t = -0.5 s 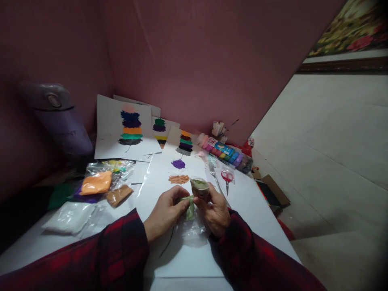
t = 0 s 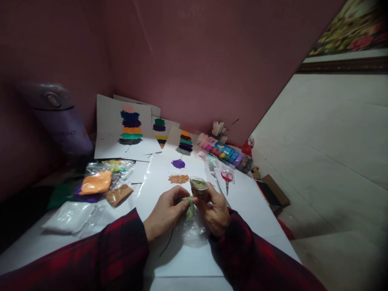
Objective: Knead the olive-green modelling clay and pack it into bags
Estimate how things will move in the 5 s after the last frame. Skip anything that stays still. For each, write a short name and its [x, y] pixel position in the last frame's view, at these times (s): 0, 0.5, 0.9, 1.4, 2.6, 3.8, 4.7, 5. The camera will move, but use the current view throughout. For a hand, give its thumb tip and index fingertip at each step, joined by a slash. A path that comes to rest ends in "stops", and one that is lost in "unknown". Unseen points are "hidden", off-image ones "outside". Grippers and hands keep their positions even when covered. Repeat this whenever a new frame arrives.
clear zip bag with olive-green clay: [192, 214] [191, 216] [192, 219] [191, 219] [190, 225] [188, 210] [179, 196] [180, 195]
printed packet of olive-green clay: [199, 189] [199, 189] [197, 190] [196, 191] [192, 195] [202, 182] [204, 184] [205, 183]
left hand: [194, 199]/[192, 199] [195, 200]/[192, 201] [196, 201]/[192, 201] [195, 202]/[193, 201] [192, 207]/[198, 198] [190, 196]/[185, 194] [176, 180]/[174, 180] [176, 181]/[175, 182]
right hand: [192, 197]/[192, 189] [192, 198]/[193, 193] [191, 200]/[192, 195] [189, 201]/[193, 199] [186, 206]/[187, 197] [198, 190]/[194, 187] [195, 191]/[197, 185] [197, 188]/[198, 186]

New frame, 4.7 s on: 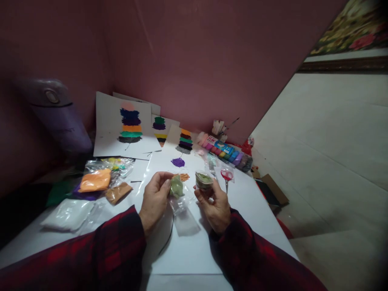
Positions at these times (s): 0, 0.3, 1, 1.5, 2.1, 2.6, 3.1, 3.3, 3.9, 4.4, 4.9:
clear zip bag with olive-green clay: [179, 194] [180, 194] [180, 195] [180, 193] [180, 194] [181, 194] [182, 197] [183, 198] [187, 205] [185, 214] [183, 202]
printed packet of olive-green clay: [204, 183] [205, 182] [205, 182] [201, 186] [200, 186] [198, 187] [205, 183] [202, 183] [198, 188] [195, 206] [197, 198]
left hand: [176, 179]/[173, 178] [176, 179]/[174, 180] [175, 180]/[174, 181] [173, 179]/[173, 181] [175, 180]/[173, 181] [176, 180]/[173, 181] [178, 180]/[175, 182] [181, 182]/[177, 184] [186, 187]/[182, 189] [189, 190]/[187, 193] [183, 185]/[178, 185]
right hand: [195, 190]/[197, 184] [197, 187]/[197, 184] [195, 187]/[197, 184] [194, 192]/[197, 193] [194, 194]/[197, 194] [194, 195]/[197, 196] [195, 188]/[198, 183] [195, 189]/[196, 186] [194, 195]/[191, 183] [189, 207]/[186, 185] [199, 197]/[192, 190]

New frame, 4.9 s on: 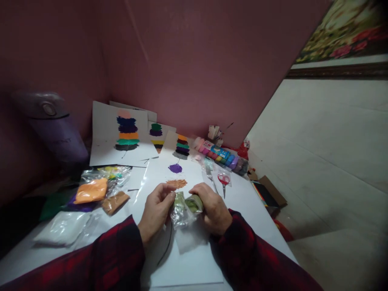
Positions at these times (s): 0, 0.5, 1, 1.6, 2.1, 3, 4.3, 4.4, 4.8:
clear zip bag with olive-green clay: [181, 209] [179, 207] [181, 210] [187, 234] stops
small clear plastic bag: [197, 158] [197, 158] [195, 153] [194, 188] [195, 191] [194, 197] stops
small lump of pale pink clay: [198, 158] [198, 158] [196, 152] [199, 187] [200, 190] [198, 196] stops
left hand: [180, 192]/[176, 191] [180, 191]/[176, 193] [180, 194]/[180, 199] [180, 195]/[183, 195] [185, 195]/[184, 196] [188, 199]/[189, 207] [190, 200]/[191, 203] [191, 201]/[191, 204] [189, 200]/[187, 208]
right hand: [197, 204]/[189, 196] [207, 173]/[203, 167] [198, 155]/[197, 153] [202, 187]/[201, 182] [202, 192]/[199, 186] [202, 193]/[197, 189] stops

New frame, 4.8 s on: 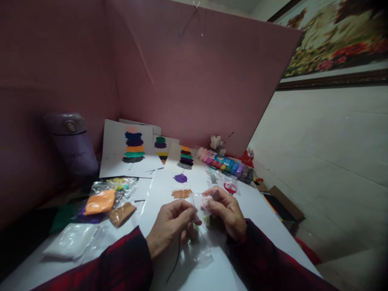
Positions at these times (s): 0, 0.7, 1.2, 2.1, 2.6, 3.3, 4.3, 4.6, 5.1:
small clear plastic bag: [202, 204] [196, 202] [195, 207] [203, 213] [198, 212] [198, 212] [202, 206] [201, 207] [200, 216]
small lump of pale pink clay: [206, 202] [196, 200] [194, 204] [203, 212] [202, 213] [201, 212] [202, 206] [200, 207] [198, 216]
left hand: [197, 207]/[195, 217] [196, 217]/[196, 225] [195, 224]/[190, 235] [196, 227]/[214, 212] [201, 212]/[202, 207] [199, 215]/[198, 223] [195, 209]/[194, 212] [199, 213]/[199, 203] [200, 219]/[199, 220]
right hand: [207, 199]/[204, 198] [200, 222]/[200, 218] [207, 223]/[208, 235] [205, 233]/[202, 245] [210, 203]/[207, 204] [208, 203]/[208, 211] [213, 197]/[213, 201] [209, 202]/[210, 205] [206, 205]/[205, 212]

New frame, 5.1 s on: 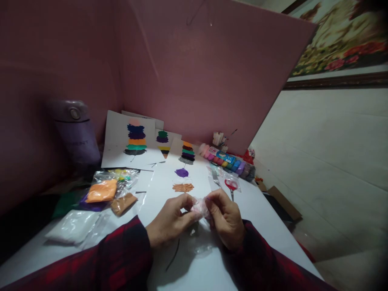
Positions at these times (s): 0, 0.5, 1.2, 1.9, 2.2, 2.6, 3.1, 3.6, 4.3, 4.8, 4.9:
clear zip bag with olive-green clay: [199, 238] [199, 238] [199, 238] [190, 227] [193, 220] [197, 213] [202, 204] [201, 204] [201, 204] [203, 225] [201, 227]
small clear plastic bag: [202, 209] [219, 181] [217, 178] [215, 176] stops
small lump of pale pink clay: [199, 209] [185, 193] [182, 193] [180, 191] [180, 190] [205, 221] [198, 210] [195, 206] [197, 206] [197, 215] hidden
left hand: [201, 212]/[199, 213] [194, 192]/[185, 195] [188, 189]/[187, 194] [185, 187]/[184, 191] [187, 187]/[183, 183] [205, 224]/[212, 217] [200, 215]/[202, 213] [205, 208]/[196, 198] [204, 207]/[200, 208] [206, 215]/[204, 214] [205, 217]/[204, 216]
right hand: [207, 199]/[206, 205] [227, 179]/[229, 182] [216, 185]/[216, 185] [202, 252]/[202, 252] [202, 225]/[198, 230] [201, 213]/[199, 217] [205, 209]/[202, 214] [202, 208]/[201, 213] [208, 207]/[205, 211] [208, 219]/[203, 225] [208, 223]/[201, 227]

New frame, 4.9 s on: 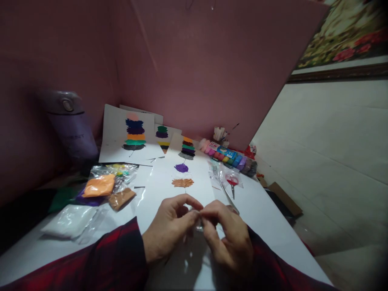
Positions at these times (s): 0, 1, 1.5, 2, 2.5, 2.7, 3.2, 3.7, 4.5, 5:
clear zip bag with olive-green clay: [199, 221] [198, 224] [194, 232] [197, 217] [199, 205] [195, 206] [197, 210] [199, 215] [195, 223] [201, 213]
small lump of pale pink clay: hidden hidden hidden hidden [198, 201] [196, 201] hidden hidden [196, 209] [195, 213]
left hand: [204, 212]/[203, 211] [206, 224]/[206, 221] [202, 235]/[199, 225] [201, 227]/[196, 222] [197, 195]/[196, 201] [200, 201]/[194, 202] [201, 203]/[195, 208] [201, 205]/[200, 205] [197, 197]/[193, 206] [204, 216]/[203, 217]
right hand: [207, 218]/[200, 222] [206, 221]/[196, 220] [200, 237]/[190, 238] unknown

